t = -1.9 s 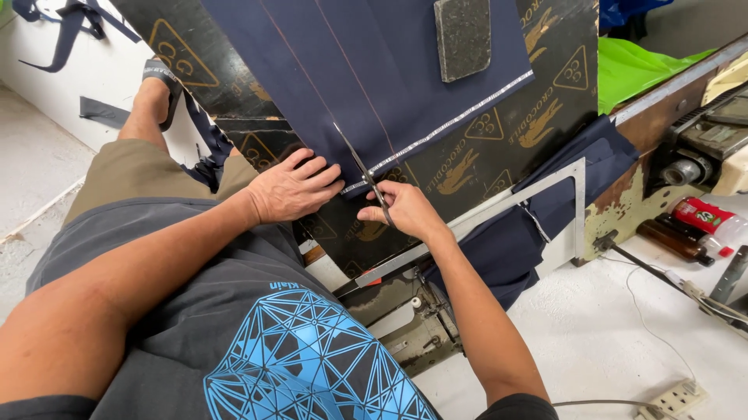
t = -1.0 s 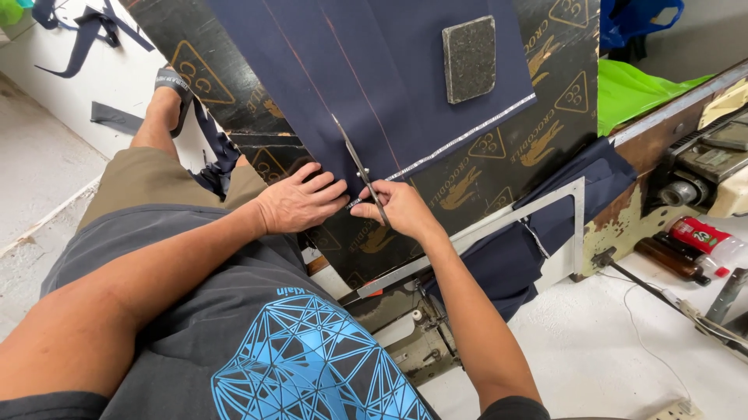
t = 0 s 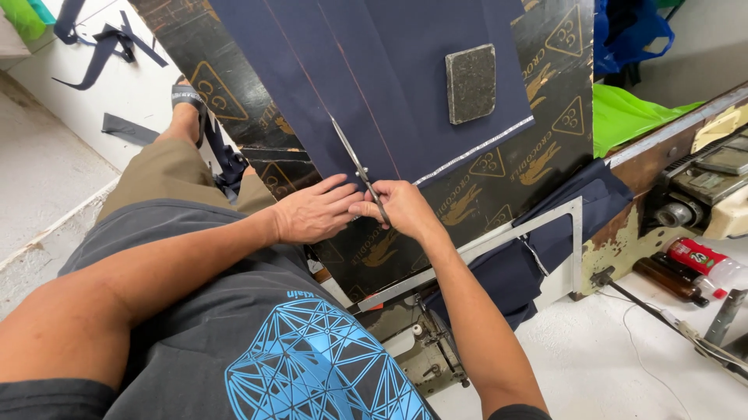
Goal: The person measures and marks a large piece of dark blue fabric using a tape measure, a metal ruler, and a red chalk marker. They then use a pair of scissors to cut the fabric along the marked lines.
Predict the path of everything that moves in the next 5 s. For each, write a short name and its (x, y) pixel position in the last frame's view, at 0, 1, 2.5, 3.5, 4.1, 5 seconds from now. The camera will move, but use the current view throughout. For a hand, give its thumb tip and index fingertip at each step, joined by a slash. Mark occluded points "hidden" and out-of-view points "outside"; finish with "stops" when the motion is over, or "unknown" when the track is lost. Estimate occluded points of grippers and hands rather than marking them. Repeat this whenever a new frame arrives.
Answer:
metal tailor's scissors: (361, 171) (340, 131) (308, 69) (273, 6) outside outside
left hand: (350, 222)/(360, 209) (354, 221)/(375, 196) (345, 188)/(368, 161) (322, 143)/(339, 113) (314, 138)/(335, 105) (311, 135)/(332, 104)
right hand: (352, 212)/(367, 209) (329, 169)/(342, 164) (299, 112)/(314, 111) (259, 54)/(281, 59) (224, 3)/(253, 12) outside

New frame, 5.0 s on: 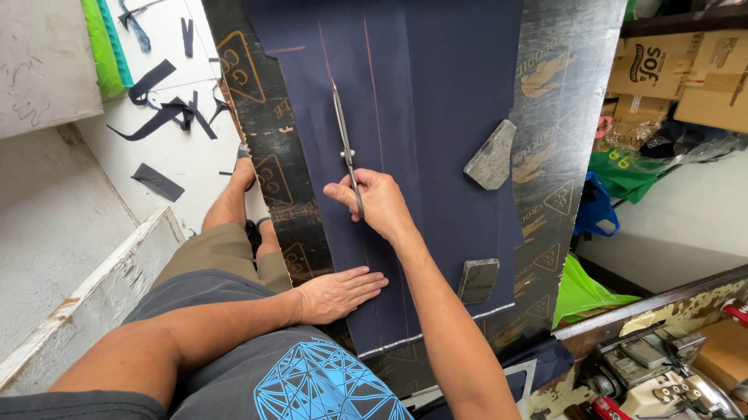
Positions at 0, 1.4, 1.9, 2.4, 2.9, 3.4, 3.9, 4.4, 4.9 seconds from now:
metal tailor's scissors: (348, 154) (388, 60) (366, 37) (367, 36) (349, 51) (426, 336) (430, 389) (421, 367) (421, 365)
left hand: (357, 305)/(381, 288) (306, 80)/(282, 10) (307, 81)/outside (305, 82)/outside (309, 86)/outside (344, 126)/(341, 82) (390, 357)/(403, 346) stops
right hand: (325, 189)/(342, 194) (402, 101)/(406, 86) (394, 77)/(426, 35) (388, 76)/(405, 62) (376, 101)/(408, 58) (403, 361)/(411, 364) (415, 415)/(416, 406) (412, 400)/(416, 383) (413, 397)/(420, 388)

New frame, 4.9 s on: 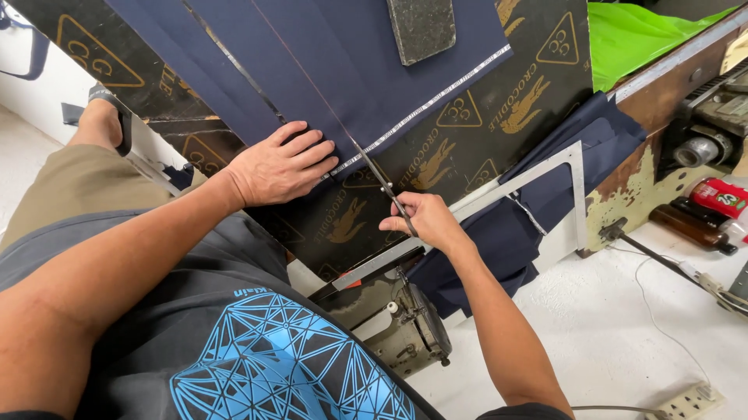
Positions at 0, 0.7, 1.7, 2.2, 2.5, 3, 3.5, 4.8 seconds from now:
metal tailor's scissors: (386, 187) (371, 168) (353, 146) (344, 132) (353, 146) (329, 112) (322, 97) (272, 32)
left hand: (321, 177)/(333, 159) (321, 178)/(333, 155) (320, 177)/(333, 155) (319, 175)/(329, 154) (318, 176)/(329, 156) (317, 176)/(328, 157) (324, 176)/(337, 154) (329, 165)/(346, 133)
right hand: (383, 227)/(396, 218) (364, 211)/(375, 197) (347, 191)/(362, 181) (338, 181)/(354, 173) (344, 191)/(356, 183) (322, 159)/(337, 153) (317, 150)/(337, 145) (266, 85)/(284, 85)

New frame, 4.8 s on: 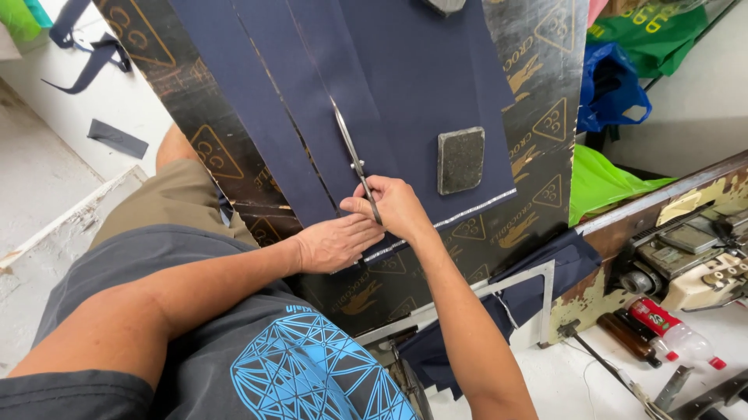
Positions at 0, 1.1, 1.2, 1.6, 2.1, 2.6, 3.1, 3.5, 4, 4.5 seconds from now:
metal tailor's scissors: (358, 165) (341, 122) (337, 113) (327, 92) (312, 57) (299, 25) outside outside outside outside
left hand: (366, 255)/(387, 235) (356, 198)/(375, 182) (355, 202)/(374, 182) (350, 200)/(372, 181) (344, 197)/(372, 179) (345, 191)/(369, 174) (317, 145)/(351, 120) (316, 139)/(350, 116) (316, 138)/(347, 116) (317, 143)/(349, 124)
right hand: (345, 202)/(355, 200) (330, 164)/(345, 161) (323, 156)/(337, 153) (313, 137)/(330, 136) (292, 105)/(315, 105) (277, 75)/(299, 81) (265, 47)/(286, 49) (249, 12)/(274, 17) outside outside

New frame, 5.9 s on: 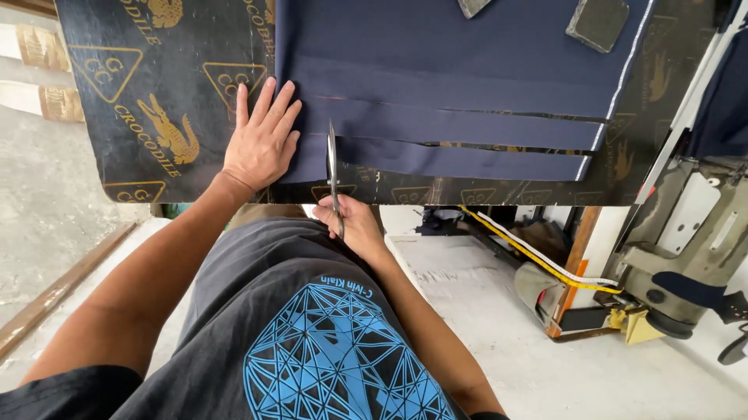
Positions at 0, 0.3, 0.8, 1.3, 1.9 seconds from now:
metal tailor's scissors: (333, 183) (338, 177) (323, 165) (321, 157) (369, 173)
left hand: (296, 130)/(300, 102) (292, 127)/(298, 97) (298, 131)/(299, 97) (295, 130)/(297, 96) (325, 106)/(313, 67)
right hand: (314, 209)/(318, 210) (319, 199)/(319, 206) (295, 190)/(311, 195) (291, 180)/(306, 191) (357, 212)/(367, 206)

